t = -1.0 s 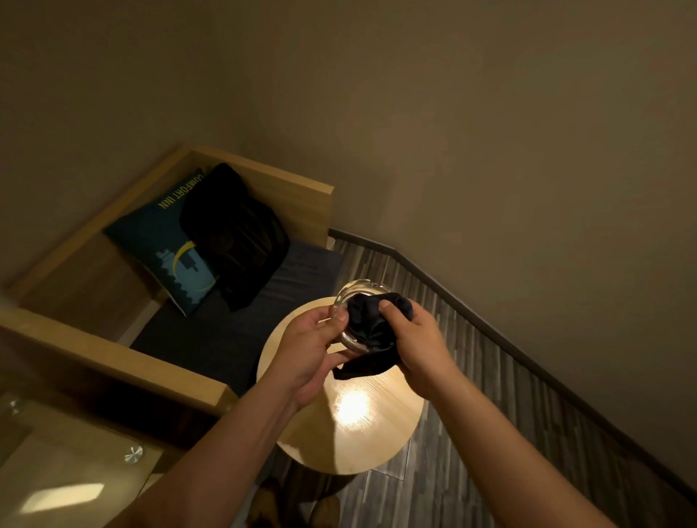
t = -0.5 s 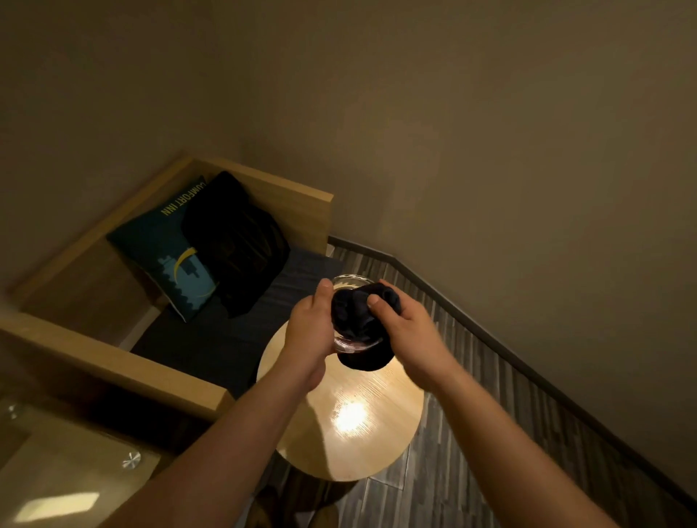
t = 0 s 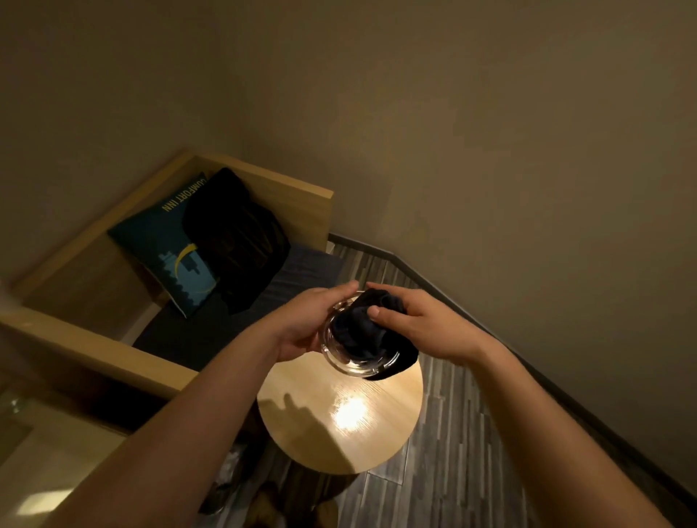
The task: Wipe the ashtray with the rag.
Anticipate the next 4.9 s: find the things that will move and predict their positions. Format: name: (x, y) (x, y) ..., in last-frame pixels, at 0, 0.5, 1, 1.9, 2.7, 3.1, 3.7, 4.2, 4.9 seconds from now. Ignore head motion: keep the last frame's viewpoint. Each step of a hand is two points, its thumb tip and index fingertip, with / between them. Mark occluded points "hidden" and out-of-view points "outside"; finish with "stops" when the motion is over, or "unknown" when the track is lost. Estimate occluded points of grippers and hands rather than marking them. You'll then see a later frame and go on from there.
clear glass ashtray: (360, 334) (362, 323) (368, 312) (371, 319) (369, 312) (362, 331) (351, 346) (337, 333) (281, 354)
dark rag: (374, 332) (370, 337) (377, 323) (378, 329) (372, 324) (376, 327) (361, 338) (346, 344) (347, 363)
left hand: (355, 282)/(368, 302) (330, 294)/(350, 306) (341, 276)/(360, 290) (343, 281)/(361, 298) (337, 278)/(356, 291) (361, 278)/(372, 298) (351, 296)/(364, 310) (303, 308)/(320, 316) (244, 342)/(267, 349)
right hand: (369, 305)/(357, 286) (378, 310)/(370, 304) (385, 296)/(375, 290) (388, 303)/(384, 297) (384, 304)/(384, 292) (375, 303)/(373, 271) (365, 319)/(362, 292) (356, 333)/(368, 313) (353, 363)/(353, 356)

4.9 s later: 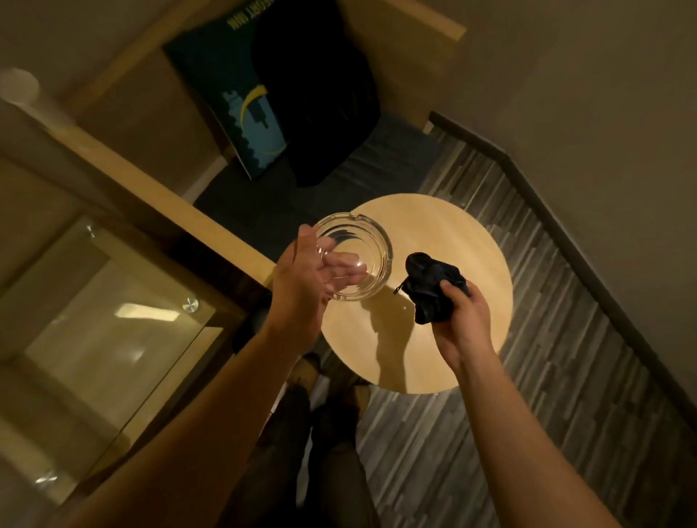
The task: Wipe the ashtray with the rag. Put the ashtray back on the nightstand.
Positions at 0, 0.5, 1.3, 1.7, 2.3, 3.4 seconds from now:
clear glass ashtray: (351, 256) (341, 276) (229, 254) outside outside outside
dark rag: (433, 286) (394, 304) (378, 321) (378, 321) hidden hidden
left hand: (305, 229)/(333, 244) (302, 251)/(327, 265) (146, 218)/(217, 235) outside outside outside
right hand: (441, 290)/(443, 279) (405, 299)/(409, 296) (274, 241)/(269, 244) (40, 277)/(40, 265) outside outside

